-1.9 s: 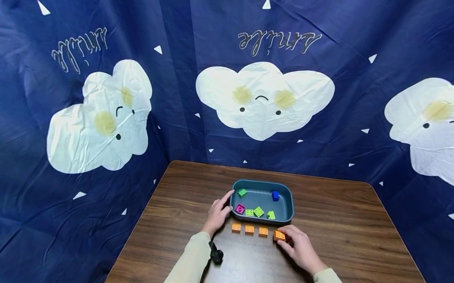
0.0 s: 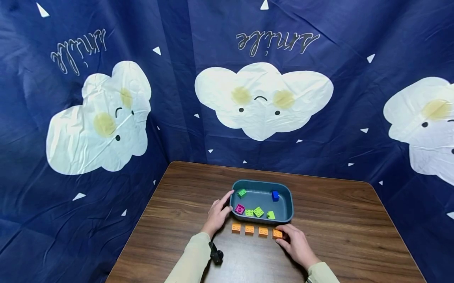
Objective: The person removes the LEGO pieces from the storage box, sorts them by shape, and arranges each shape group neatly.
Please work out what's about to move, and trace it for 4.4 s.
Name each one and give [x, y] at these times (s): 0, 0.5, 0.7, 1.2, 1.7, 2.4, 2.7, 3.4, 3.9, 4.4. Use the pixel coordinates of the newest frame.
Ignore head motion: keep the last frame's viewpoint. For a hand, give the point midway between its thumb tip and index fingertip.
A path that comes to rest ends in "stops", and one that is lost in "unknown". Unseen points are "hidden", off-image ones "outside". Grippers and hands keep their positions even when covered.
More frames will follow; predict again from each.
right hand: [270, 237] [270, 237] [270, 236] [270, 237] [277, 237] [278, 217] [272, 210] [251, 200] [238, 196] [236, 200]

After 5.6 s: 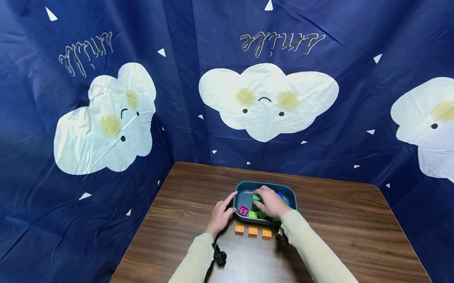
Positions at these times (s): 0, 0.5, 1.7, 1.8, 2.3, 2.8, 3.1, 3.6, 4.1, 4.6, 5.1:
green LEGO brick: [257, 197] [278, 198] [298, 234] [297, 235] stops
right hand: [247, 199] [267, 198] [289, 236] [289, 238] [287, 239] stops

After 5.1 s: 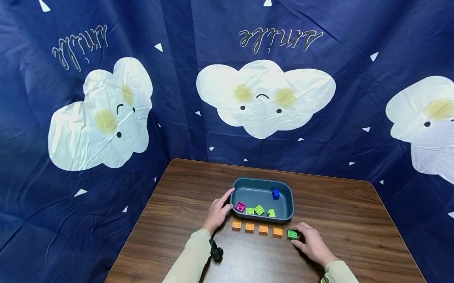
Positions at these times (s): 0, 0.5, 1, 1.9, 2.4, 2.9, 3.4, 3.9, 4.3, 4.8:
lime green LEGO brick: [271, 213] [271, 213] [271, 213] [271, 213] [271, 212] [271, 211] [273, 205] [273, 203] [265, 209] [249, 227]
right hand: [285, 238] [286, 236] [284, 216] [262, 207] [261, 212] [264, 213] [265, 208] [265, 206] [258, 213] [242, 229]

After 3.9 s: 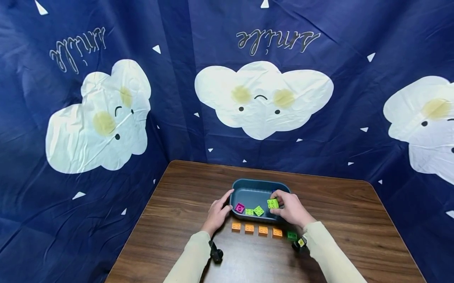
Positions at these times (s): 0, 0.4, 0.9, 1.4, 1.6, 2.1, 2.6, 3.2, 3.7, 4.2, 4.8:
lime green LEGO brick: [272, 204] [265, 210] [249, 228] [238, 242] [236, 243] stops
right hand: [264, 207] [258, 214] [241, 230] [232, 245] [231, 247] [229, 246] [229, 244] [229, 245] [230, 245] [239, 241] [256, 212]

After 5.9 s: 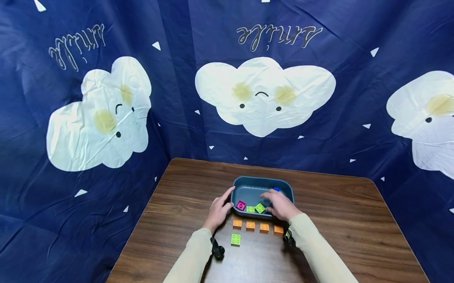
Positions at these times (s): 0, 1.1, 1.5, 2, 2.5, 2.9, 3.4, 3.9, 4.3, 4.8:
lime green LEGO brick: [260, 208] [260, 208] [263, 201] [266, 202] [262, 214] [256, 230] [250, 244] stops
right hand: [256, 204] [255, 210] [257, 204] [259, 205] [255, 218] [250, 233] [244, 247] stops

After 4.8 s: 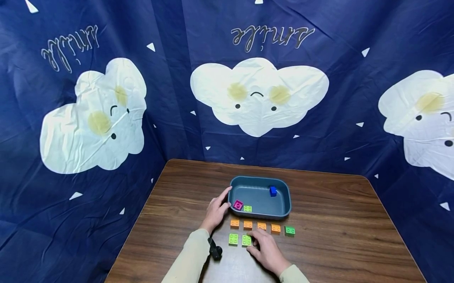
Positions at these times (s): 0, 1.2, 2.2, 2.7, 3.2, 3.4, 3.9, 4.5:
right hand: [241, 244] [242, 244] [248, 242] [266, 214] [261, 202] [259, 197] [263, 194] [265, 196]

